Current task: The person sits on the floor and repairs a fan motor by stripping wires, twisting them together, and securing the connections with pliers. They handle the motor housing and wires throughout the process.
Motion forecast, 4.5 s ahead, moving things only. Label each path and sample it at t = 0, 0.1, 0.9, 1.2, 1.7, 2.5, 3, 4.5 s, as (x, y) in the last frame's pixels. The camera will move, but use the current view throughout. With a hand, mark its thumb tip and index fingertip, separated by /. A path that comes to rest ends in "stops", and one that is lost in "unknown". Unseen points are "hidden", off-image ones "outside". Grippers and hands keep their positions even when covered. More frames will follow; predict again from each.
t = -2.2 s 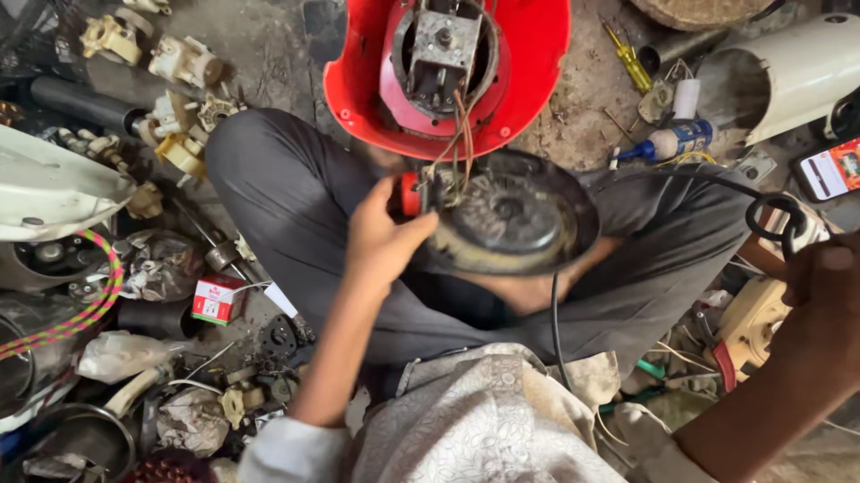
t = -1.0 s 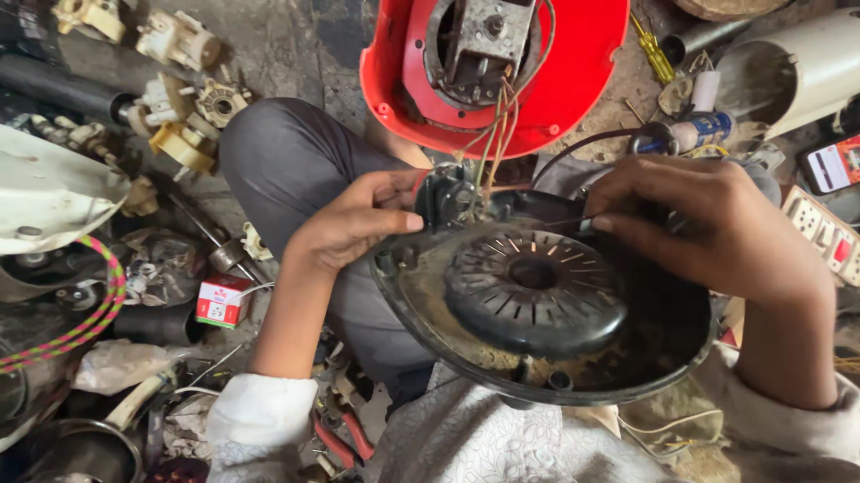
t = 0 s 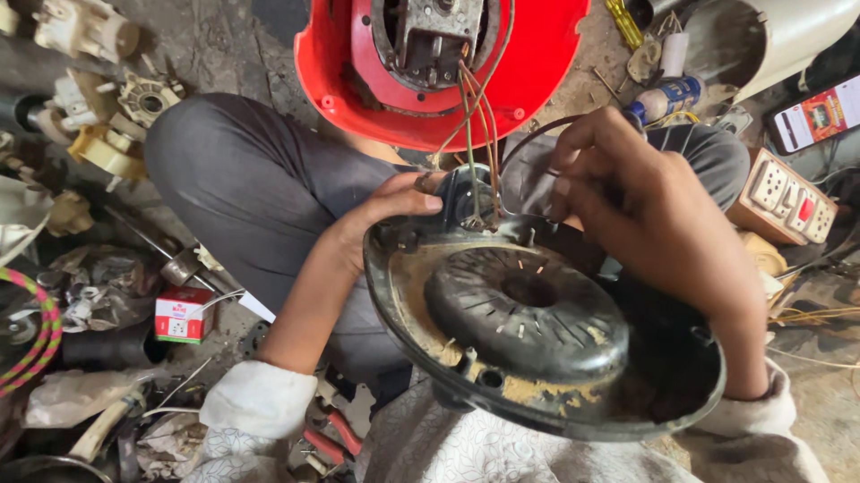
black vented motor base cover: (535, 306) (530, 311) (533, 318) (517, 318) (518, 323) (518, 323) (534, 306) (529, 274)
knotted black power cord: (611, 123) (603, 123) (605, 130) (612, 144) (610, 145) (609, 144) (599, 139) (590, 151)
left hand: (431, 206)/(464, 191) (437, 200)/(469, 189) (440, 198)/(473, 178) (435, 195)/(464, 171) (438, 198)/(462, 174) (439, 195)/(464, 174) (447, 200)/(469, 181) (456, 221)/(457, 158)
right hand: (562, 191)/(562, 159) (549, 194)/(548, 155) (575, 191)/(564, 178) (552, 233)/(552, 214) (548, 235)/(555, 220) (543, 228)/(548, 210) (535, 222)/(540, 207) (513, 217)/(516, 202)

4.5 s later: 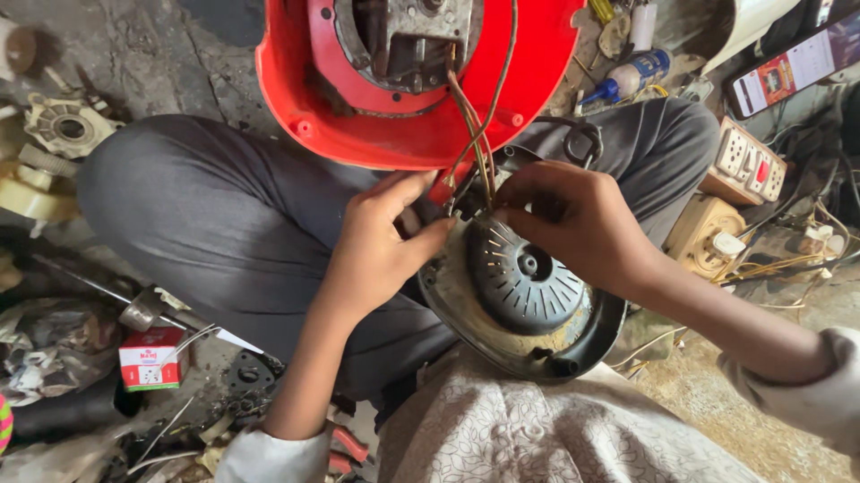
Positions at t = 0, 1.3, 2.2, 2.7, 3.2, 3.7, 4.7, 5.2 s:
black vented motor base cover: (521, 268) (503, 238) (496, 236) stops
knotted black power cord: (582, 144) (609, 157) (651, 163) (655, 152) (674, 158) (689, 166) (681, 165) (686, 171)
small metal wire terminal: hidden hidden (611, 220) (610, 186) (626, 192) (637, 204) (636, 213) (642, 205)
left hand: (448, 228)/(443, 161) (426, 203)/(414, 155) (600, 212)/(597, 195) (604, 195)/(603, 166) (617, 199)/(614, 176) (622, 209)/(620, 186) (631, 218)/(631, 184) (636, 225)/(640, 187)
right hand: (507, 217)/(508, 201) (569, 233)/(580, 221) (641, 209)/(641, 202) (620, 204)/(640, 195) (647, 209)/(677, 186) (656, 216)/(716, 206) (638, 227)/(703, 209) (651, 225)/(730, 206)

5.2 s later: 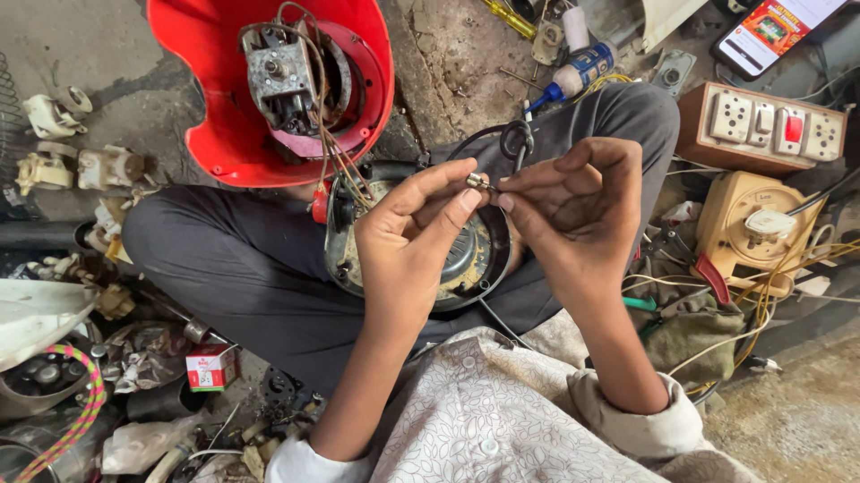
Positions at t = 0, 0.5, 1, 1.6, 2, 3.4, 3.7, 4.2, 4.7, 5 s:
knotted black power cord: (516, 141) (519, 142) (516, 148) (515, 155) (513, 155) (506, 160) (504, 158) (509, 159) stops
left hand: (469, 198)/(468, 164) (442, 190)/(439, 162) (481, 204)/(483, 189) (459, 213)/(462, 200) (452, 218)/(447, 209) (456, 208)/(465, 209) (451, 206)/(465, 207) (465, 224)/(474, 207) (459, 235)/(471, 228) (465, 234)/(481, 228)
right hand: (510, 199)/(571, 163) (516, 194)/(569, 170) (509, 211)/(558, 182) (488, 222)/(533, 196) (477, 227)/(517, 206) (477, 233)/(530, 219) (485, 224)/(505, 204) (491, 221)/(508, 211) (487, 244)/(499, 234) (500, 241)/(508, 230)

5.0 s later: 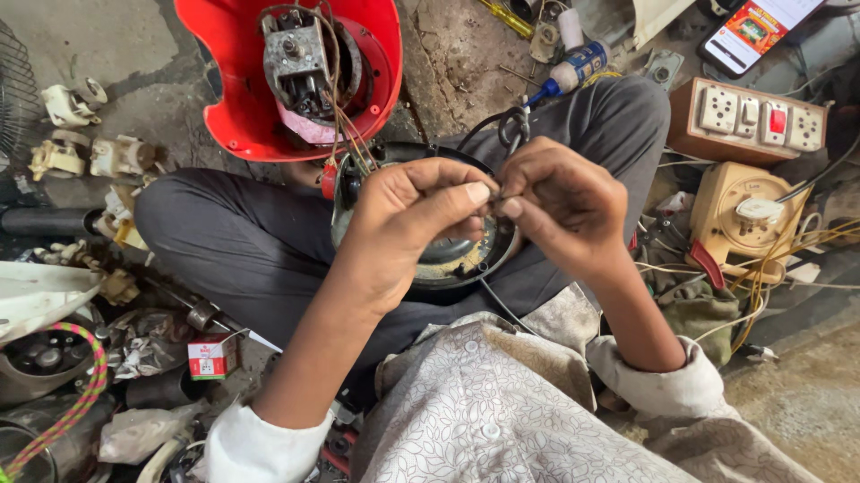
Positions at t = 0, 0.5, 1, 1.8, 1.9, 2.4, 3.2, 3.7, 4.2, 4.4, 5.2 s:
knotted black power cord: (513, 127) (529, 132) (537, 135) (543, 136) (545, 138) (565, 142) (579, 140) (572, 139) (574, 139) (579, 138) (594, 139)
small metal wire terminal: hidden hidden hidden hidden hidden hidden (544, 193) (525, 183) (527, 181) (531, 187) (534, 204)
left hand: (473, 191)/(488, 188) (488, 206)/(505, 176) (506, 218)/(515, 198) (525, 221)/(547, 186) (518, 226)/(542, 187) (539, 230)/(559, 193) (527, 193)/(532, 168) (502, 190)/(514, 164) (504, 193)/(518, 161) (509, 201)/(524, 168) (516, 212)/(531, 186)
right hand: (506, 202)/(514, 191) (525, 208)/(525, 199) (539, 217)/(540, 206) (553, 204)/(557, 194) (554, 205)/(555, 196) (581, 209)/(579, 200) (567, 211)/(579, 196) (568, 203)/(577, 193) (569, 202)/(577, 189) (565, 209)/(583, 194) (560, 214)/(582, 203)

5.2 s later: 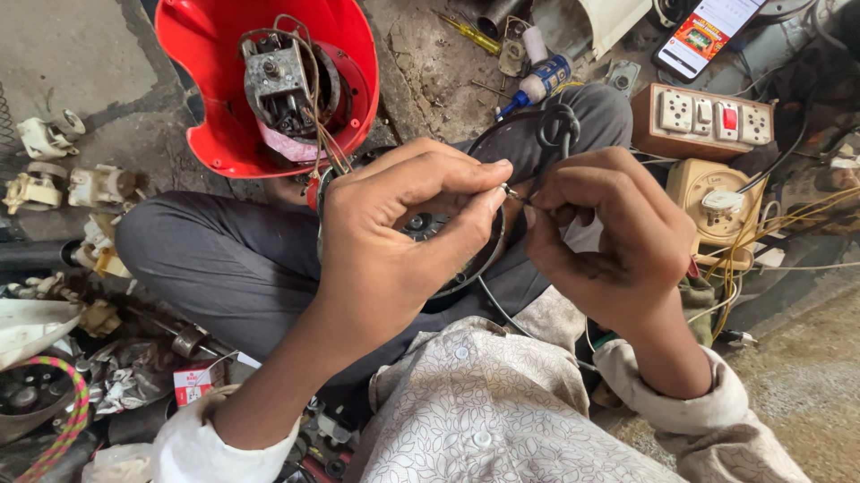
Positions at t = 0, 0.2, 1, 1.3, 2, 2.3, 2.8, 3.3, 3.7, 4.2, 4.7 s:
knotted black power cord: (558, 127) (559, 123) (556, 126) (559, 129) (604, 114) (615, 106) (605, 120) (588, 121) (566, 108) (558, 111) (571, 110)
left hand: (491, 198)/(502, 171) (494, 198)/(502, 174) (504, 201)/(502, 194) (491, 235)/(478, 216) (531, 236)/(552, 202) (441, 241)/(479, 201) (488, 286)/(491, 277) (455, 228)/(455, 222) (454, 222)/(453, 218) (562, 204)/(553, 198) (628, 153)/(637, 126)
right hand: (534, 201)/(552, 187) (532, 203)/(551, 189) (516, 205)/(534, 195) (532, 215)/(540, 211) (572, 203)/(585, 193) (633, 203)/(653, 184) (602, 207)/(626, 192) (578, 196)/(601, 167) (638, 137)/(647, 129) (636, 109)/(636, 111) (627, 156)/(633, 151)

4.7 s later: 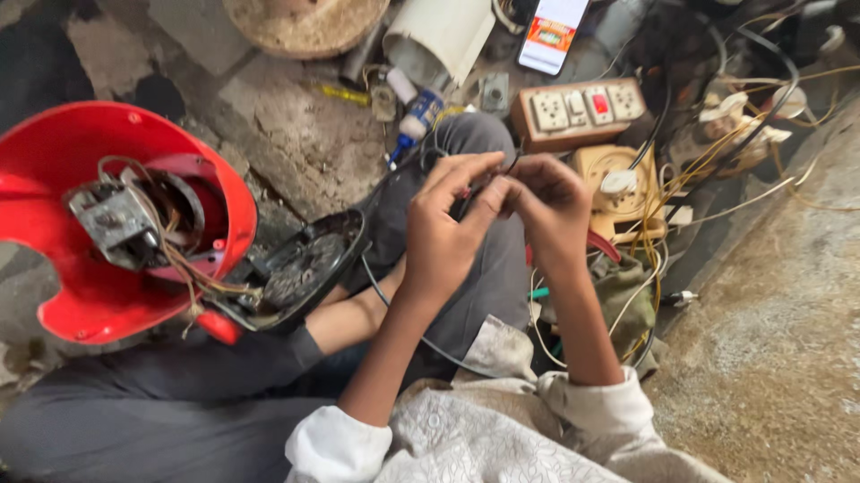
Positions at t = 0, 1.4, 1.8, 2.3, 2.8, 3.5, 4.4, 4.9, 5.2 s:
knotted black power cord: (435, 158) (432, 215) (431, 219) (438, 237) (435, 377) (442, 254) (414, 198) (401, 202) (391, 221)
left hand: (496, 190)/(495, 162) (476, 194)/(467, 191) (480, 189)/(481, 177) (495, 227)/(467, 192) (503, 249)/(487, 212) (497, 254)/(474, 210) (433, 235)/(428, 229) (418, 253)/(415, 242) (417, 288)/(412, 276)
right hand: (507, 181)/(511, 174) (496, 200)/(497, 174) (502, 188)/(501, 168) (524, 213)/(517, 199) (516, 235)/(521, 217) (536, 246)/(538, 209) (477, 219)/(470, 210) (455, 246)/(468, 234) (476, 267)/(487, 243)

